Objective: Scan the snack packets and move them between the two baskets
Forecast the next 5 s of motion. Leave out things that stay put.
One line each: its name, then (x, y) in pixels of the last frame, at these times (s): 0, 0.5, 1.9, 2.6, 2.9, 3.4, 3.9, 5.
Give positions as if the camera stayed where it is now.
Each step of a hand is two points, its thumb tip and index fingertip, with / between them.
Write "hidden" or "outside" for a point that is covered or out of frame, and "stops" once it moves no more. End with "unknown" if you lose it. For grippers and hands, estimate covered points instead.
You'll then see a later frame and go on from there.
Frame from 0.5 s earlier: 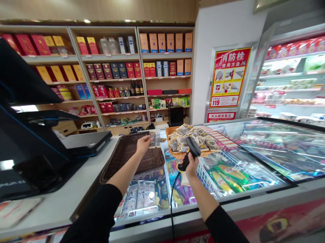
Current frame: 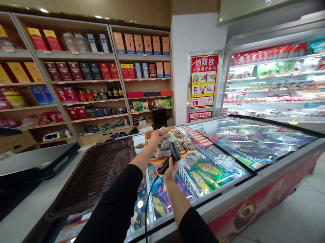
black handheld barcode scanner: (174, 153) (174, 152) (155, 158) (157, 157) (157, 158) (142, 167) (138, 170) (185, 149)
small clear snack packet: (140, 146) (140, 146) (140, 146) (140, 144) (137, 142) (124, 156) (124, 156) (163, 136)
left hand: (167, 136)/(167, 134) (162, 133)/(162, 133) (135, 150)/(134, 148) (144, 145)/(144, 148) (133, 142)/(136, 141) (126, 153)/(125, 153) (125, 153)/(124, 151) (162, 140)/(169, 135)
right hand: (171, 156)/(169, 160) (170, 156)/(167, 160) (152, 164)/(150, 171) (153, 164)/(150, 172) (153, 166)/(151, 173) (140, 175)/(141, 177) (136, 179)/(140, 183) (185, 152)/(182, 153)

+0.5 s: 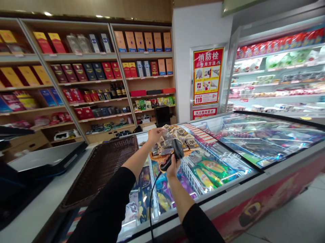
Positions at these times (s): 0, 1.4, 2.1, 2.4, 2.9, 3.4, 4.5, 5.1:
black handheld barcode scanner: (177, 150) (158, 155) (160, 154) (160, 156) (145, 165) (142, 167) (188, 146) (191, 151)
small clear snack packet: (143, 144) (143, 144) (144, 142) (140, 140) (128, 154) (128, 153) (166, 134) hidden
left hand: (164, 131)/(165, 131) (138, 148)/(137, 146) (147, 143)/(147, 146) (137, 140)/(139, 139) (130, 151)/(129, 151) (129, 150)/(128, 149) (165, 138)/(172, 133) (165, 146)/(166, 143)
right hand: (173, 154)/(170, 158) (155, 162)/(154, 168) (156, 162)/(154, 169) (156, 163)/(155, 170) (144, 172)/(145, 174) (140, 176)/(144, 179) (187, 149)/(185, 150) (190, 156)/(188, 161)

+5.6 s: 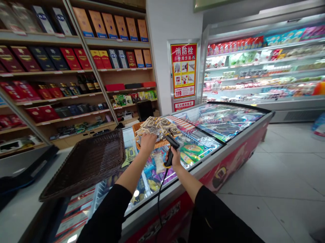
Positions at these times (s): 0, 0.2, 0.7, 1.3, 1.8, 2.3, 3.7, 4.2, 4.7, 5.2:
black handheld barcode scanner: (172, 143) (172, 143) (165, 145) (131, 157) (131, 157) (138, 152) (146, 146) (138, 153) stops
small clear snack packet: (151, 137) (150, 136) (127, 138) (111, 146) (112, 147) (102, 153) (97, 161) stops
small clear snack packet: hidden hidden hidden hidden hidden hidden (123, 139) (119, 145) (119, 146) (103, 163)
left hand: (154, 139)/(155, 139) (152, 139)/(154, 139) (128, 136)/(127, 135) (114, 147)/(111, 149) (114, 148)/(112, 148) (107, 151)/(104, 147) (127, 140)/(125, 142) (123, 146)/(123, 145) (123, 146)/(123, 145) (107, 165)/(103, 163)
right hand: (171, 146)/(171, 149) (171, 146)/(171, 150) (161, 149)/(161, 154) (132, 165)/(135, 167) (132, 165)/(136, 167) (138, 157)/(140, 161) (146, 150)/(146, 153) (138, 160)/(141, 164) (138, 159)/(141, 164) (138, 160)/(139, 162)

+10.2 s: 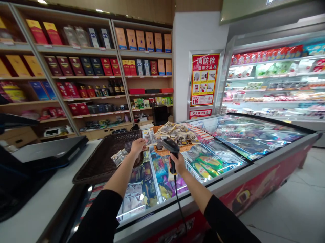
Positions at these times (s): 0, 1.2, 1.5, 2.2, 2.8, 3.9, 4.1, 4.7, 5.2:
black handheld barcode scanner: (171, 147) (160, 152) (161, 152) (186, 144) (190, 146) (157, 152) (157, 152) (164, 151) (192, 144)
small clear snack packet: (149, 138) (146, 141) (146, 141) (131, 154) (131, 154) hidden hidden hidden hidden
small clear snack packet: hidden hidden hidden hidden (171, 131) (144, 140) (145, 141) (133, 152) (134, 152)
left hand: (150, 140)/(147, 142) (146, 143)/(144, 145) (144, 142)/(143, 144) (164, 139)/(166, 137) (175, 133)/(173, 134) (145, 143)/(143, 140) (146, 143)/(144, 140) (132, 150)/(129, 146) (178, 149)/(178, 144)
right hand: (170, 153)/(171, 158) (159, 158)/(162, 164) (160, 157)/(162, 164) (184, 147)/(182, 150) (190, 148)/(187, 151) (157, 160)/(159, 164) (156, 159)/(159, 165) (162, 156)/(164, 161) (191, 148)/(190, 151)

